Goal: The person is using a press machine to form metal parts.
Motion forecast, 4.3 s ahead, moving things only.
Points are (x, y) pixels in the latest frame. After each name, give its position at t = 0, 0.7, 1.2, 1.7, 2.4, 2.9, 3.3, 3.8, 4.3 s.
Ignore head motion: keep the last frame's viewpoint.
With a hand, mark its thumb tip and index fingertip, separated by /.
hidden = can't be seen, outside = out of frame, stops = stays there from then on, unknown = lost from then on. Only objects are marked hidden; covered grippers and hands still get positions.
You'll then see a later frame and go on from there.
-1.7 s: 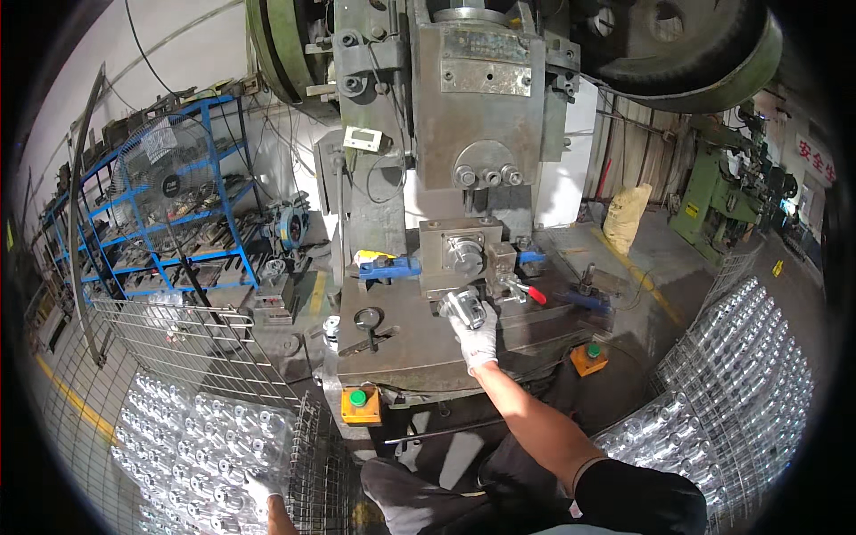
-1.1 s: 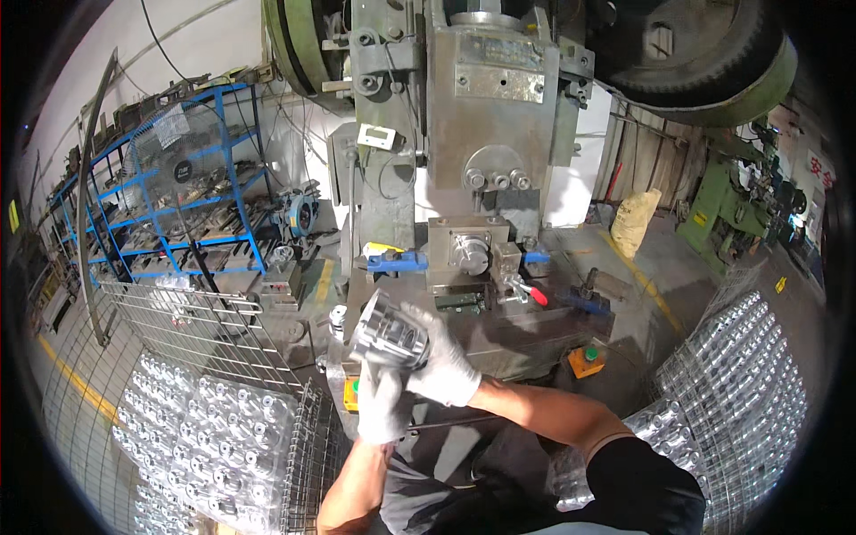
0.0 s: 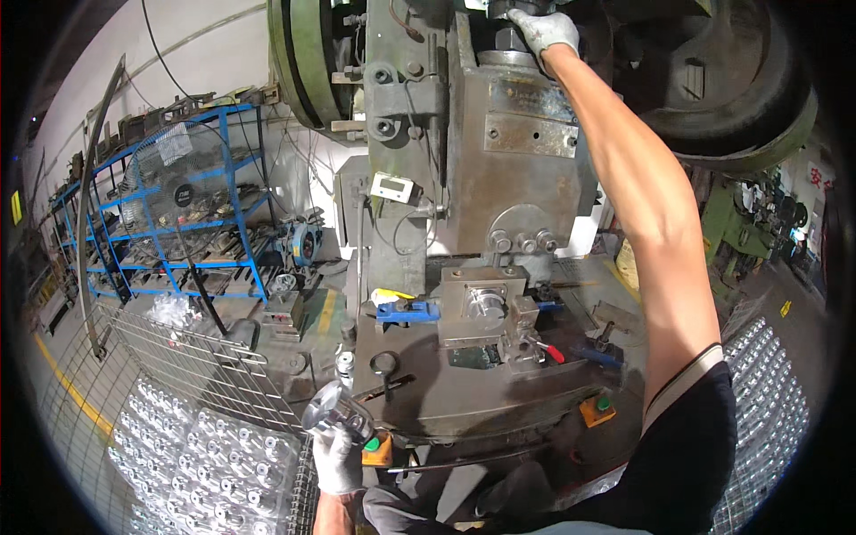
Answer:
shiny cup-shaped metal part: (337, 415) (418, 429) (494, 451) (606, 472) outside hidden hidden hidden hidden
shiny cup-shaped metal part: hidden hidden hidden hidden hidden (242, 511) (258, 486) (279, 487) (453, 448)
left hand: (343, 430)/(340, 405) (422, 450)/(419, 414) (503, 468)/(492, 440) (525, 486)/(525, 474) (342, 487)/(339, 482) (247, 502)/(243, 504) (271, 496)/(246, 483) (261, 493)/(275, 485) (433, 449)/(446, 434)
right hand: (508, 14)/(541, 22) (475, 443)/(482, 395) (491, 480)/(515, 432) (589, 490)/(621, 463) outside (701, 515)/(707, 505) (602, 487)/(602, 475) (496, 476)/(491, 462) (476, 436)/(466, 421)

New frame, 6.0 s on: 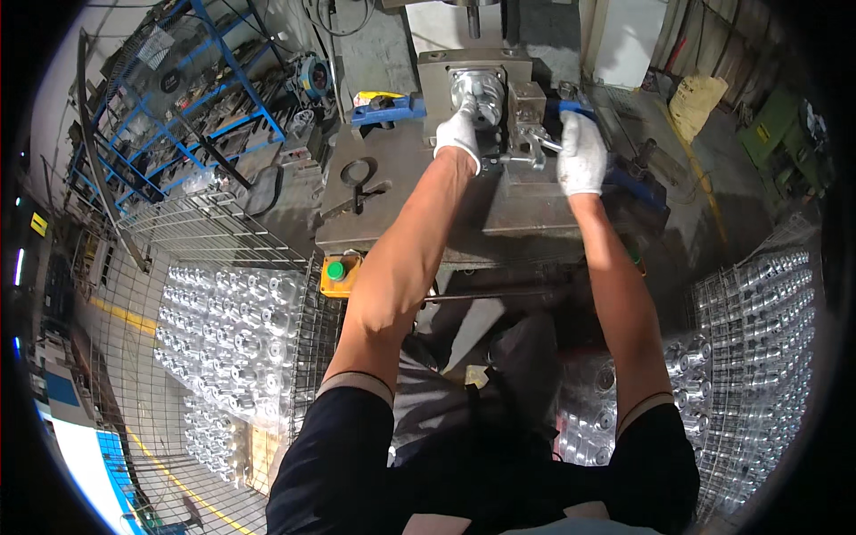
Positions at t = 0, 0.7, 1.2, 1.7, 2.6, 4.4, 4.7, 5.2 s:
shiny cup-shaped metal part: (477, 94) (478, 97) (478, 97) (478, 97) (478, 97) (438, 183) stops
shiny cup-shaped metal part: hidden hidden hidden hidden hidden (273, 314) (268, 319) (262, 333)
left hand: (464, 101)/(481, 111) (369, 282)/(344, 252) (356, 295)/(332, 264) (428, 271)/(400, 231) (430, 272)/(401, 233) (284, 315)/(263, 303) (278, 315)/(258, 311) (263, 344)/(258, 331)
right hand: (570, 119)/(568, 114) (602, 262)/(620, 243) (608, 270)/(627, 247) (554, 254)/(575, 220) (559, 124)/(566, 117) (429, 201)/(446, 173) (430, 199)/(446, 173) (434, 194)/(449, 169)

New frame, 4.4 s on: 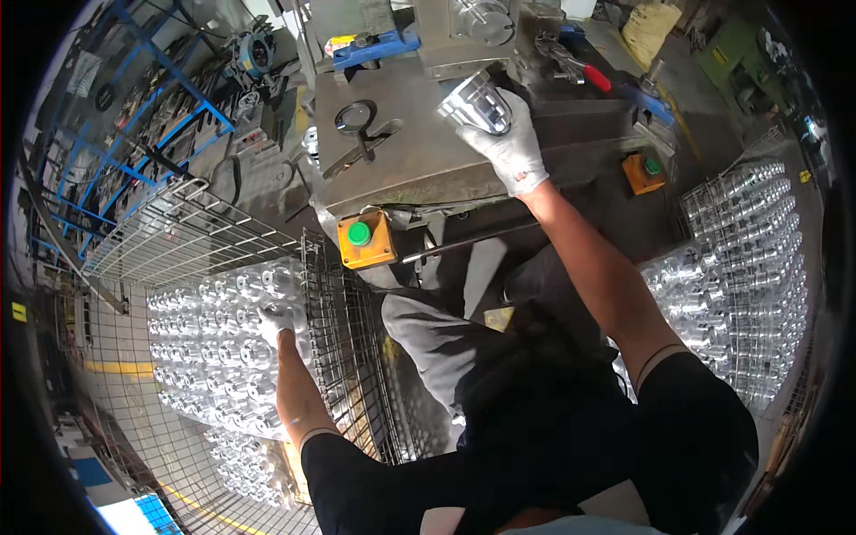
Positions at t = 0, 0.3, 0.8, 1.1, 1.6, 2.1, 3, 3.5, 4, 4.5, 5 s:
shiny cup-shaped metal part: (476, 104) (477, 102) (477, 104) (521, 141) (695, 261) (691, 407) hidden hidden hidden hidden hidden
shiny cup-shaped metal part: (273, 313) (269, 320) (275, 339) (356, 315) (527, 248) (559, 259) (483, 92) (476, 26) (461, 26) (484, 19) (483, 21)
red-handled toggle clamp: (593, 75) (593, 75) (593, 75) (593, 75) (593, 75) (593, 75) (593, 75) (593, 75) (589, 68) (574, 47) (595, 68)
left hand: (285, 310)/(259, 304) (278, 312)/(256, 314) (280, 351)/(269, 337) (346, 362)/(345, 313) (507, 258)/(526, 236) (546, 257)/(554, 240) (463, 88)/(493, 88) (477, 21)/(485, 38) (454, 39)/(473, 38) (498, 38)/(481, 59) (405, 237)/(361, 214)
right hand: (461, 129)/(473, 98) (463, 127)/(472, 98) (463, 121)/(472, 93) (515, 163)/(525, 129) (681, 273)/(700, 255) (685, 411)/(700, 408) (674, 313)/(682, 297) (607, 239)/(606, 210) (584, 48)/(580, 42) (571, 17)/(573, 32) (615, 162)/(629, 145)

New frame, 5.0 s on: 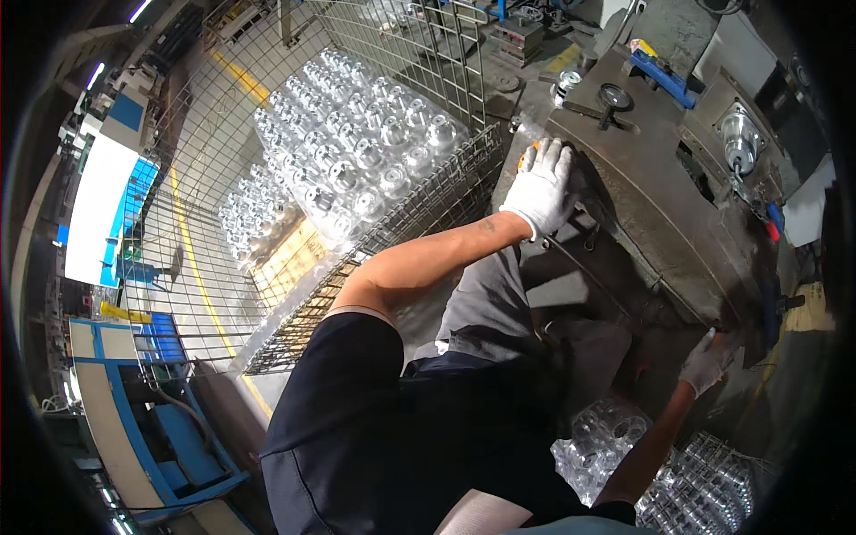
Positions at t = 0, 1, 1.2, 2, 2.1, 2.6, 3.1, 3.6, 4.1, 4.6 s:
shiny cup-shaped metal part: (740, 139) (740, 139) (740, 139) (740, 139) (742, 139) (681, 164) (541, 122) (625, 121) (617, 122) (618, 121)
black magnifying glass: (614, 98) (614, 98) (614, 98) (614, 98) (614, 98) (614, 98) (613, 95) (688, 175) (631, 139) (631, 138)
left hand: (570, 193)/(564, 148) (621, 231)/(630, 180) (622, 230)/(629, 179) (625, 235)/(632, 183) (625, 232)/(631, 182) (627, 176)/(615, 151) (505, 102)/(543, 97) (593, 95)/(613, 100) (584, 92)/(614, 107) (583, 91)/(622, 107)
right hand: (714, 328)/(731, 331) (699, 296)/(729, 291) (747, 250)/(771, 243) (721, 159)/(730, 174) (735, 130)/(743, 156) (679, 163)/(684, 175) (604, 117)/(617, 119) (661, 204)/(662, 208) (610, 185)/(621, 181) (604, 189)/(624, 188)

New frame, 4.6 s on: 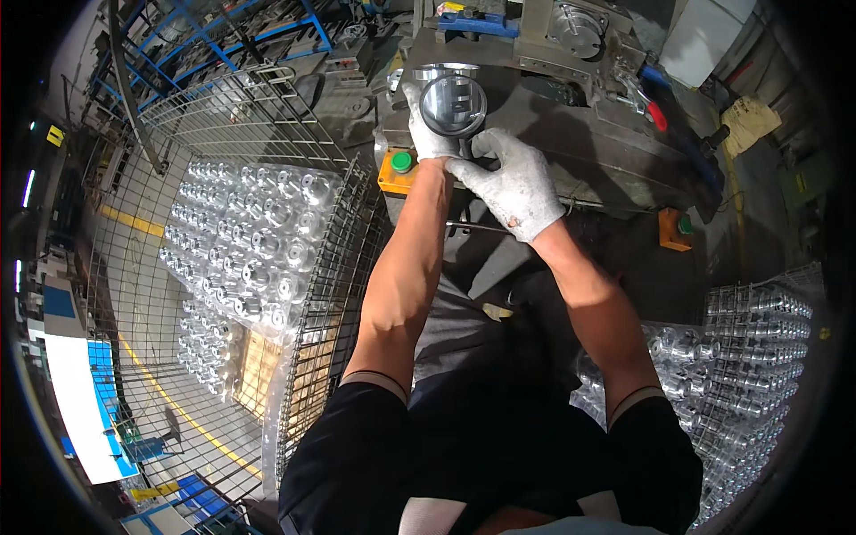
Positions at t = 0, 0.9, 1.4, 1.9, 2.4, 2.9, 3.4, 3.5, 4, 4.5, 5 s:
shiny cup-shaped metal part: (447, 94) (447, 92) (448, 93) (447, 95) (451, 106) (449, 106) (479, 122) (505, 138) (552, 170) (563, 171) (555, 187)
black magnifying glass: (453, 106) (455, 108) (456, 107) (496, 80) (488, 90) (485, 91) (474, 86) stops
left hand: (401, 88)/(445, 78) (400, 87)/(440, 78) (403, 89)/(446, 79) (405, 91)/(441, 82) (408, 103)/(439, 92) (407, 103)/(437, 93) (440, 113)/(477, 110) (462, 123)/(497, 121) (520, 154)/(536, 148) (508, 149)/(542, 149) unknown
right hand: (453, 168)/(474, 154) (456, 171)/(477, 162) (454, 175)/(476, 163) (493, 113)/(505, 110) (501, 108)/(501, 105) (500, 111)/(504, 108) (506, 127)/(517, 115) (527, 147)/(541, 132) (569, 186)/(577, 174) (534, 195)/(580, 162) (524, 204)/(570, 171)

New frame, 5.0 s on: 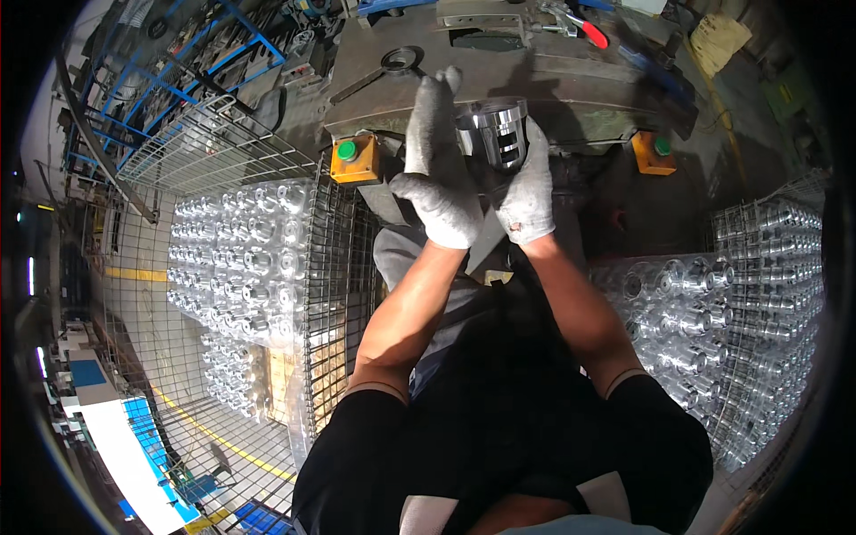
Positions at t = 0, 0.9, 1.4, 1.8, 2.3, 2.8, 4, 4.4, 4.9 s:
shiny cup-shaped metal part: (492, 134) (491, 145) (509, 157) (537, 153) (574, 150) (569, 153) (613, 448) hidden hidden
right hand: (466, 160)/(511, 114) (483, 163)/(510, 133) (503, 167)/(524, 145) (517, 168)/(561, 143) (598, 171)/(598, 142) (546, 166)/(597, 146) (600, 456)/(619, 454) (642, 410)/(658, 402) (585, 263)/(589, 251)

